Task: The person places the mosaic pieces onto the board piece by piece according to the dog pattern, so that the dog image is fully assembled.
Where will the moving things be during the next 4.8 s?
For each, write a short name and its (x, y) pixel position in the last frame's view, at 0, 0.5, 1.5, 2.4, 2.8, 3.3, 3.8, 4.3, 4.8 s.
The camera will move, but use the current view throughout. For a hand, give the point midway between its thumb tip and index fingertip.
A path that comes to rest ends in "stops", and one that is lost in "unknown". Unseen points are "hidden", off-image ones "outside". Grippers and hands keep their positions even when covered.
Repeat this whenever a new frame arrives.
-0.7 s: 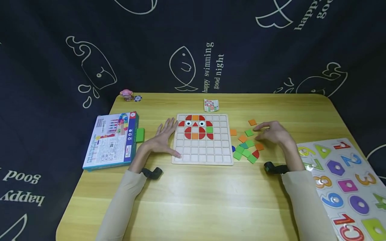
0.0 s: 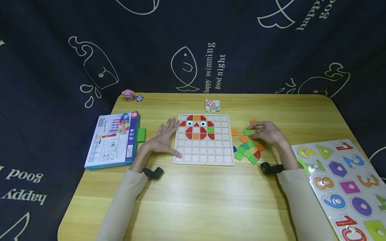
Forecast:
green square tile: (249, 133) (247, 130) (183, 130) stops
right hand: (252, 133) (250, 131) (187, 131) (185, 130) (187, 128) (258, 152) (257, 154) stops

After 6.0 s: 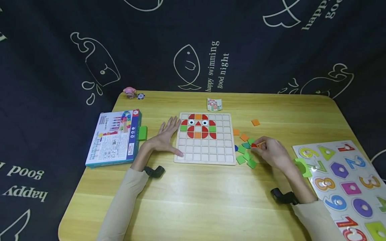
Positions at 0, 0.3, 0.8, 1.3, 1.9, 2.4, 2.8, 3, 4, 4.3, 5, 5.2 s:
red quarter-circle tile: (255, 145) (217, 140) (183, 133) stops
green square tile: (252, 141) (252, 141) (252, 141) (252, 141) (252, 141) (252, 141) (253, 144) (253, 144) (198, 142) stops
right hand: (254, 147) (219, 141) (185, 135) (185, 135) (226, 128) (256, 143) (258, 146) (258, 146) (203, 143) (201, 143) (248, 150) (252, 158)

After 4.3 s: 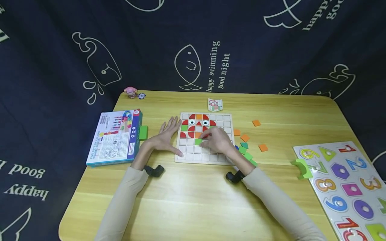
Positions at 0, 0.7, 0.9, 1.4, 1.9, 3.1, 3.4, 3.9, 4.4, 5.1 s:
green square tile: (249, 156) (249, 156) (249, 156) (247, 151) (201, 150) (198, 149) stops
green square tile: (253, 163) (253, 163) (253, 163) (253, 163) (253, 163) (253, 163) (253, 163) (253, 163) (253, 162) (204, 156)
right hand: (202, 143) (248, 150) (252, 158) (251, 154) (207, 152) (201, 150) (216, 148) (260, 165) (256, 164) (210, 159)

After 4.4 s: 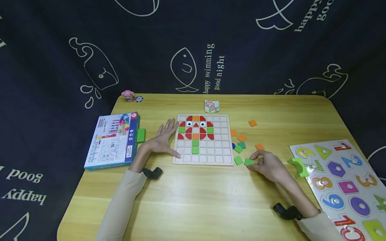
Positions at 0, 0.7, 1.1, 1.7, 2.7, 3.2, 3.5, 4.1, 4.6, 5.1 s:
green square tile: (249, 162) (201, 157) (196, 157) stops
orange square tile: (242, 138) (242, 138) (242, 138) (242, 138) (242, 138) (242, 138) (240, 138) (241, 137) (214, 140) (203, 143)
right hand: (253, 164) (206, 159) (199, 160) (197, 161) (203, 152) (243, 137) (243, 138) (246, 138) (220, 142) (208, 144)

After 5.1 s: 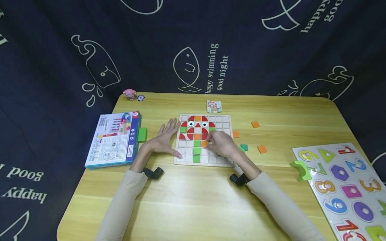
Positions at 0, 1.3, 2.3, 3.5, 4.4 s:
orange square tile: (255, 125) (256, 124) (238, 130) (212, 145) (212, 145)
right hand: (210, 145) (260, 124) (244, 132) (216, 146) (265, 152)

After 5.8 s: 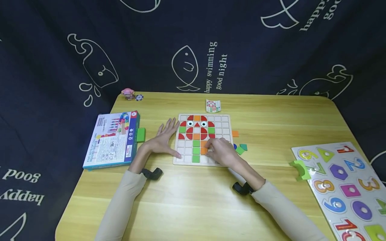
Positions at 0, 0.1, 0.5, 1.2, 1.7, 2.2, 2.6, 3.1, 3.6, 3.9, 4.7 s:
orange square tile: (235, 134) (235, 134) (235, 134) (235, 134) (235, 134) (236, 132) (215, 150) (212, 151) stops
right hand: (209, 152) (209, 152) (208, 152) (231, 143) (241, 134) (240, 134) (220, 151) (216, 153) (220, 149) (243, 143) (240, 145)

